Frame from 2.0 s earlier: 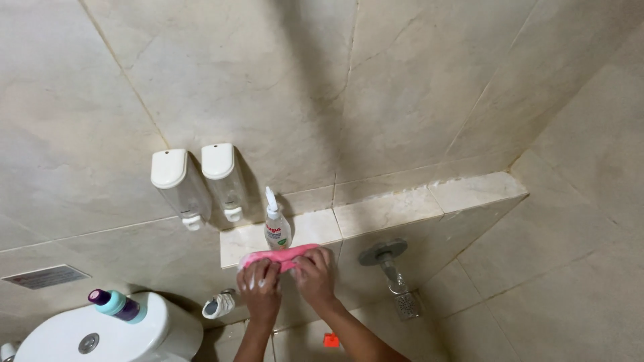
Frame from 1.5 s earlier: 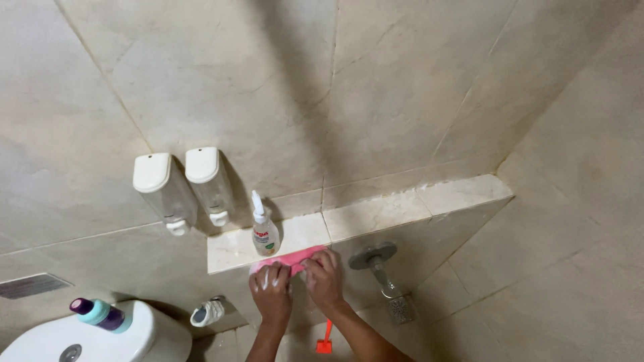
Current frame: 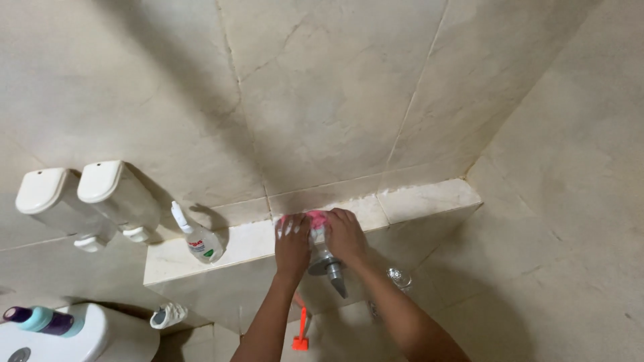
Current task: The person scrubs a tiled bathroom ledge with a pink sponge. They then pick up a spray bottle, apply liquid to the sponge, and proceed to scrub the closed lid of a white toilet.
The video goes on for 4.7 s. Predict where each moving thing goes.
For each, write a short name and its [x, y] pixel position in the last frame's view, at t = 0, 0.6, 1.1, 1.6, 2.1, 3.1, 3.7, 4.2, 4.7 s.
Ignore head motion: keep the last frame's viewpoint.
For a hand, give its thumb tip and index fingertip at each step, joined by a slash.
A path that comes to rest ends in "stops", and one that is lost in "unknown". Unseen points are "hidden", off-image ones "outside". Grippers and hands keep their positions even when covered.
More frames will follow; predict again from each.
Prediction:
pink sponge: [316, 221] [313, 220] [300, 224] [283, 228] stops
clear spray bottle with white trigger: [199, 239] [199, 239] [204, 236] [210, 242] [276, 283] [227, 327] outside outside outside
left hand: [308, 235]/[307, 219] [304, 241]/[301, 220] [290, 249]/[284, 229] [272, 242]/[269, 230] [257, 273]/[255, 248] [238, 332]/[233, 322] outside outside outside
right hand: [327, 227]/[324, 211] [203, 235]/[199, 192] [188, 227]/[186, 194] [198, 226]/[204, 201] [276, 275]/[279, 245] [215, 327]/[217, 299] outside outside outside

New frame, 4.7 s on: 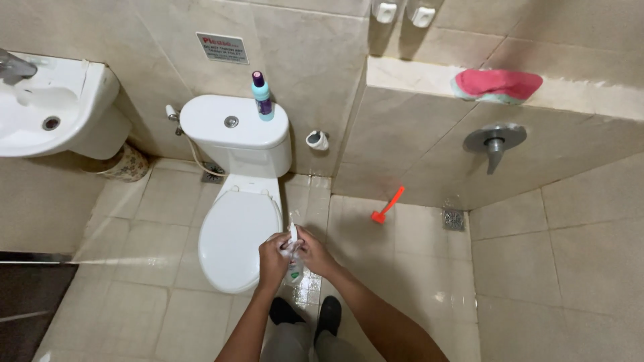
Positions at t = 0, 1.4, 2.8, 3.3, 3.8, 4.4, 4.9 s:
clear spray bottle with white trigger: [294, 256] [238, 308] [228, 318] stops
left hand: [298, 242]/[292, 232] [242, 294]/[245, 279] [234, 306]/[231, 286] [239, 310]/[238, 289] [237, 309]/[240, 289] [234, 308]/[234, 291] [232, 308]/[235, 295]
right hand: [294, 252]/[293, 225] [243, 299]/[240, 282] [234, 312]/[232, 290] [236, 313]/[238, 291] [235, 311]/[240, 292] [229, 313]/[234, 291] [229, 311]/[234, 293]

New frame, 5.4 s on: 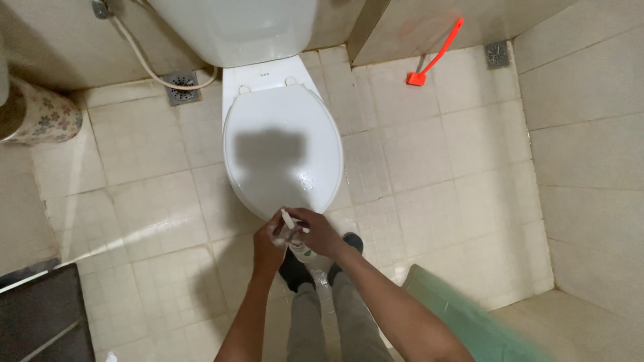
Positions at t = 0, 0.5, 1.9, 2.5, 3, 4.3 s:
clear spray bottle with white trigger: [298, 242] [302, 247] [304, 259] [310, 267] [314, 261] [289, 260]
left hand: [291, 228]/[283, 208] [298, 230]/[294, 218] [305, 243]/[293, 223] [317, 250]/[307, 227] [318, 252]/[305, 218] [284, 245]/[270, 233]
right hand: [293, 231]/[285, 210] [298, 236]/[294, 214] [302, 245]/[294, 226] [313, 257]/[310, 235] [314, 254]/[315, 227] [282, 250]/[273, 229]

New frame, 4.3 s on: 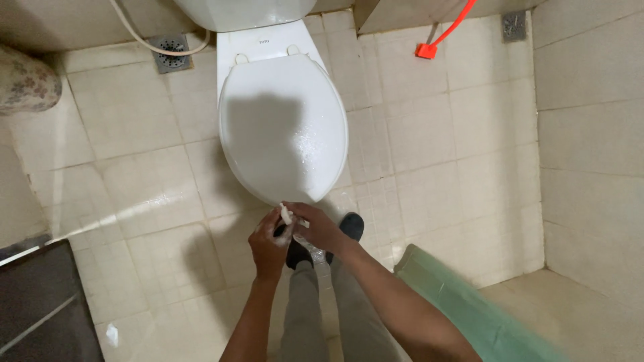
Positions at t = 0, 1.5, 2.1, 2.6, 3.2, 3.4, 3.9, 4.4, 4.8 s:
clear spray bottle with white trigger: [298, 235] [397, 162] [523, 92] outside outside outside outside outside outside
left hand: [293, 219]/[279, 207] [488, 160]/[459, 160] outside outside unknown
right hand: [291, 225]/[282, 202] [443, 159]/[453, 133] outside outside unknown

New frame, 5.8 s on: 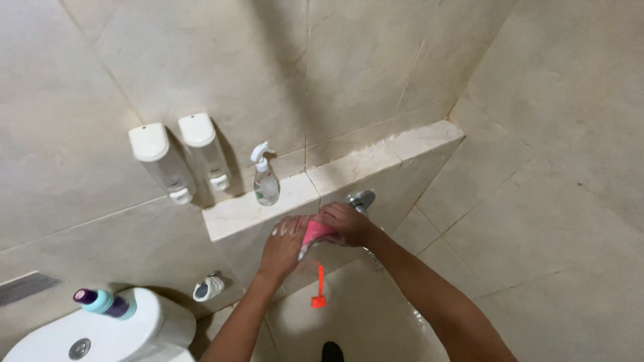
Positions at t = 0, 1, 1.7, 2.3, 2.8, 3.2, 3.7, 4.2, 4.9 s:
pink sponge: [316, 231] outside outside outside outside outside outside outside outside
left hand: [308, 242]/[305, 216] outside outside outside outside outside outside outside outside
right hand: [322, 241]/[315, 218] outside outside outside outside outside outside outside outside

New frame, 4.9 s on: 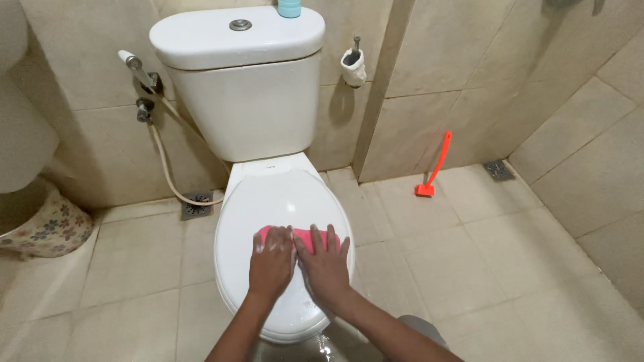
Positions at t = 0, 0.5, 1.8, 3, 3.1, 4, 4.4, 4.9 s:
pink sponge: [300, 238] [287, 210] [279, 226] [250, 185] [248, 181] [274, 212] [280, 176] [277, 166]
left hand: [292, 250]/[288, 228] [282, 219]/[278, 203] [277, 240]/[277, 221] [245, 199]/[245, 185] [242, 201]/[244, 188] [268, 230]/[269, 213] [277, 190]/[276, 177] [276, 180]/[276, 167]
right hand: [300, 261]/[295, 236] [295, 226]/[287, 207] [292, 241]/[284, 220] [256, 195]/[250, 182] [257, 195]/[250, 182] [281, 227]/[277, 212] [285, 188]/[283, 176] [284, 178]/[282, 166]

